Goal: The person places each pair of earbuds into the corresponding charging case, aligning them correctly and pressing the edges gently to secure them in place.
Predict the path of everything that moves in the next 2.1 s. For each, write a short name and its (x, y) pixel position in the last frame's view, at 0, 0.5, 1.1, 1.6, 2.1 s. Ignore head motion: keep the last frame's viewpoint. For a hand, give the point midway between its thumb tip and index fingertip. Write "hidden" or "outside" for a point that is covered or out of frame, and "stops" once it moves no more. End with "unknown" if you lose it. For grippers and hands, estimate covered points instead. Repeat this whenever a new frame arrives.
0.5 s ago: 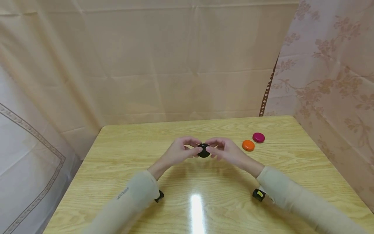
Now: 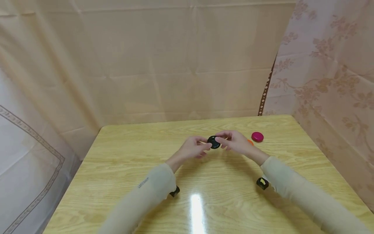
black round earbud case: (214, 142) (223, 138) (228, 138) stops
left hand: (212, 144) (221, 140) (226, 140) (224, 137) (224, 137)
right hand: (216, 138) (224, 134) (231, 135) stops

